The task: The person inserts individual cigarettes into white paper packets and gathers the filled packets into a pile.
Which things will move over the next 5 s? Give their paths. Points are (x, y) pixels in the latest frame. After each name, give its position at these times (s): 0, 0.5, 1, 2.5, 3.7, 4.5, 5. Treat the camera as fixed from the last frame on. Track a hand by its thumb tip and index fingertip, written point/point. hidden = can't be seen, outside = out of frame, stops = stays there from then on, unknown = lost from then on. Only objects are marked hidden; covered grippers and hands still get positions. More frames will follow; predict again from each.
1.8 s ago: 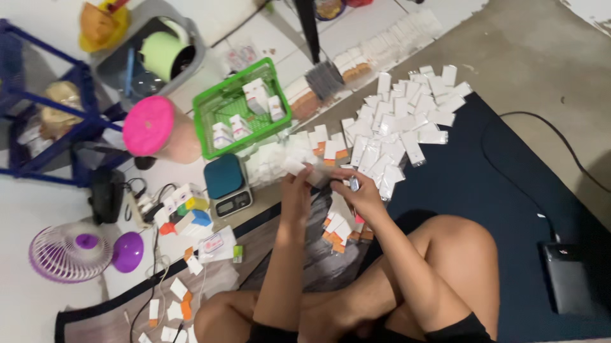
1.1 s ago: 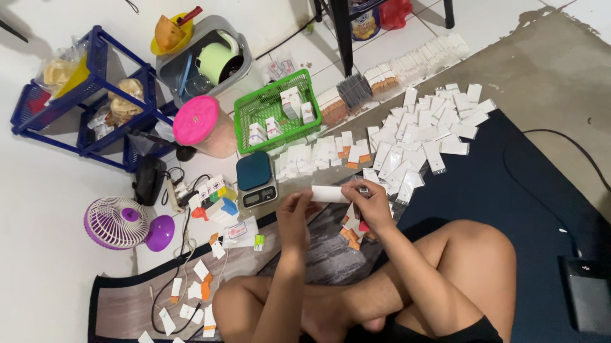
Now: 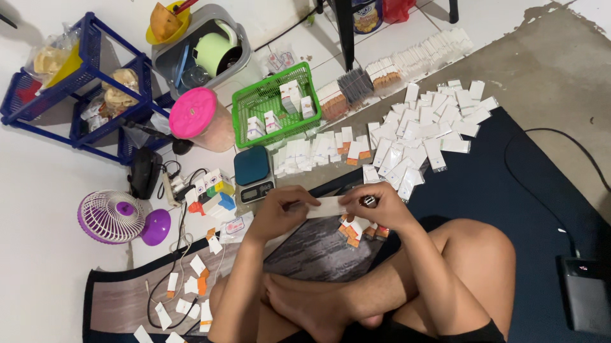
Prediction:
small metal stapler with red trim: (368, 201) (361, 196) (357, 198) (366, 196) (393, 206) (393, 208) (421, 191)
white and orange packet in clear sleeve: (327, 207) (323, 194) (323, 187) (341, 213) (359, 217) (371, 222) (365, 215)
left hand: (308, 206)/(318, 204) (331, 194)/(329, 202) (306, 185)/(311, 191) (324, 197)/(322, 185) (366, 211)/(365, 210) (379, 218)/(377, 217) (366, 222)/(360, 208)
right hand: (346, 208)/(342, 204) (338, 199)/(342, 182) (336, 198)/(333, 195) (342, 194)/(344, 186) (406, 184)/(411, 179) (409, 177)/(415, 176) (445, 161)/(442, 160)

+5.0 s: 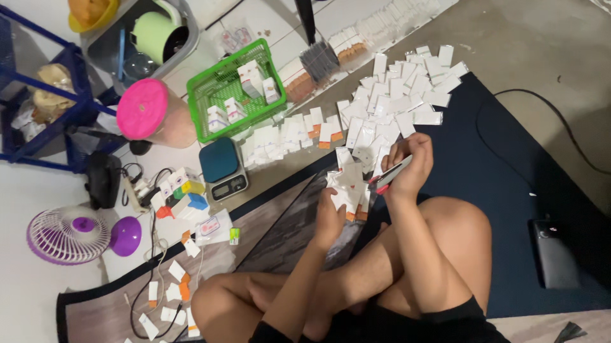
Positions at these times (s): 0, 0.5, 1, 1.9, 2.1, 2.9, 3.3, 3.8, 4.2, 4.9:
small metal stapler with red trim: (391, 173) (392, 167) (392, 164) (344, 178) (345, 179) (347, 178) (343, 181) (345, 182) (347, 188) (340, 186)
white and orange packet in clear sleeve: (325, 135) (332, 131) (324, 144) (300, 187) (302, 189) (306, 188) (302, 196) (302, 201) (300, 207) (297, 186)
left hand: (342, 206)/(334, 192) (336, 144)/(324, 138) (328, 132)/(321, 131) (312, 172)/(307, 169) (291, 185)/(290, 183) (287, 189)/(289, 190) (288, 192)/(292, 184) (291, 191)/(291, 186) (282, 201)/(294, 198) (301, 181)/(302, 189)
right hand: (413, 139)/(410, 139) (413, 139)/(405, 145) (402, 136)/(400, 141) (320, 177)/(319, 171) (321, 178)/(320, 172) (321, 175)/(322, 171) (317, 183)/(316, 177) (320, 186)/(314, 179) (320, 201)/(315, 195) (315, 187)/(314, 183)

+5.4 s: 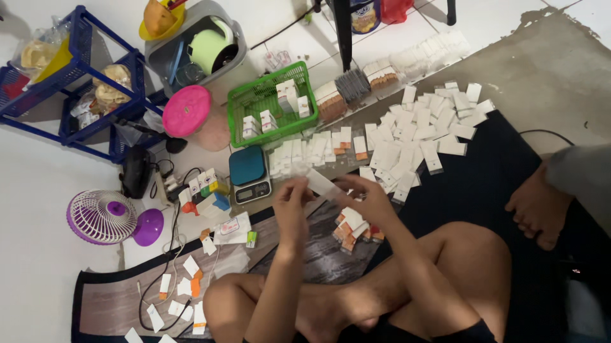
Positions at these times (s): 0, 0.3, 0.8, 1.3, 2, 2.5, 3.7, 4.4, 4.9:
small metal stapler with red trim: (356, 194) (363, 196) (367, 196) (360, 197) (377, 203) (378, 204) (402, 190) (459, 181) (432, 171)
white and orange packet in clear sleeve: (326, 188) (342, 215) (342, 217) (338, 213) (360, 234) (351, 224) (354, 220) hidden hidden
left hand: (304, 179)/(307, 183) (339, 198)/(336, 197) (334, 195)/(334, 196) (326, 200)/(327, 196) (362, 231)/(357, 226) (353, 215)/(347, 213) (355, 219)/(350, 216) (354, 195)/(351, 195) (366, 141)/(362, 144)
right hand: (337, 198)/(340, 177) (336, 197)/(337, 184) (344, 195)/(341, 191) (340, 195)/(342, 184) (380, 183)/(387, 165) (397, 174)/(389, 188) (425, 161)/(417, 178) (488, 150)/(477, 166) (449, 140)/(446, 157)

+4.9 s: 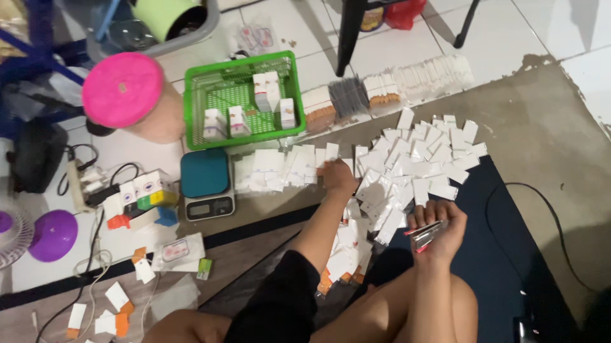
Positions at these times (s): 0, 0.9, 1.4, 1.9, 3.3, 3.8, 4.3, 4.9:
small metal stapler with red trim: (428, 233) (345, 232) (331, 251) (336, 257) (344, 284) (336, 279) (334, 270) (331, 267)
white and orange packet in clear sleeve: (347, 169) (298, 233) (282, 287) (288, 298) outside (288, 338) (291, 308) (287, 285)
left hand: (346, 166)/(341, 165) (312, 207)/(308, 203) (279, 248)/(274, 237) (265, 258)/(265, 255) (275, 306)/(284, 306) (278, 293)/(281, 283) (287, 272)/(290, 289) (265, 251)/(273, 256)
right hand: (452, 203)/(444, 220) (319, 231)/(319, 215) (303, 251)/(305, 250) (307, 259)/(307, 258) (314, 289)/(307, 290) (300, 293)/(299, 284) (303, 278)/(301, 266) (300, 267)/(298, 253)

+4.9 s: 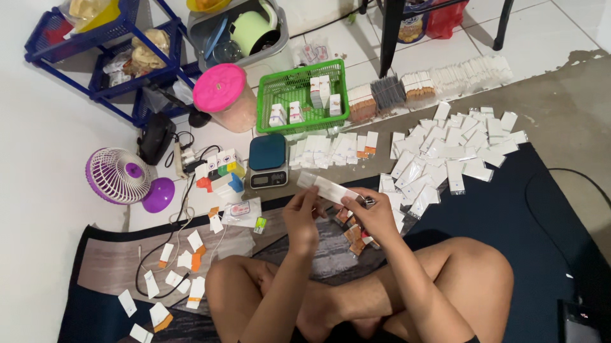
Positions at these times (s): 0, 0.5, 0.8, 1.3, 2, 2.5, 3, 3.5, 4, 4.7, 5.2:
small metal stapler with red trim: (367, 202) (374, 200) (367, 206) (371, 209) (369, 204) (367, 204) (392, 205) (393, 220) (393, 220) (435, 202) (436, 199)
white and orange packet in clear sleeve: (329, 189) (335, 207) (342, 221) (344, 228) (338, 218) (336, 217) (347, 216) (361, 228) (368, 230) (369, 222) hidden
left hand: (315, 189)/(321, 193) (331, 195)/(330, 194) (339, 207)/(336, 204) (336, 208)/(337, 211) (337, 208)/(335, 209) (339, 209)/(335, 207) (345, 209)/(343, 214) (373, 224)/(367, 224) (379, 226)/(374, 227) (374, 229)/(363, 214) (376, 151)/(369, 146)
right hand: (342, 199)/(341, 189) (349, 199)/(349, 180) (342, 206)/(341, 195) (343, 206)/(345, 206) (346, 198)/(351, 190) (346, 198)/(350, 189) (401, 188)/(398, 176) (418, 196)/(404, 210) (415, 187)/(408, 210) (465, 177)/(447, 193) (464, 174)/(448, 190)

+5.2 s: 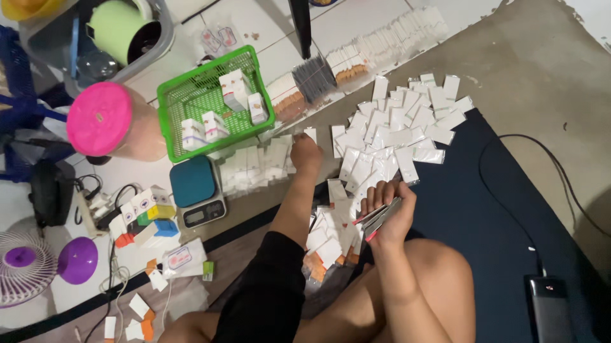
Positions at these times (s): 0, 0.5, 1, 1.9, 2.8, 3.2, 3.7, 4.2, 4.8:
small metal stapler with red trim: (379, 218) (354, 221) (316, 231) (312, 245) (311, 250) (319, 251) (317, 261) (310, 260) (310, 255)
white and orange packet in clear sleeve: (310, 137) (307, 154) (255, 241) (266, 276) (265, 281) (265, 298) (262, 291) (260, 275) (257, 266)
left hand: (313, 146)/(305, 141) (317, 158)/(314, 155) (284, 224)/(277, 213) (249, 265)/(247, 260) (256, 263)/(252, 256) (247, 285)/(254, 283) (254, 278)/(249, 263) (262, 260)/(258, 261) (235, 254)/(238, 252)
right hand: (403, 183)/(390, 204) (361, 181)/(359, 199) (285, 233)/(289, 225) (281, 249)/(280, 240) (282, 259)/(278, 248) (293, 260)/(284, 258) (283, 270)/(281, 266) (280, 266)/(274, 261) (280, 259)/(277, 250)

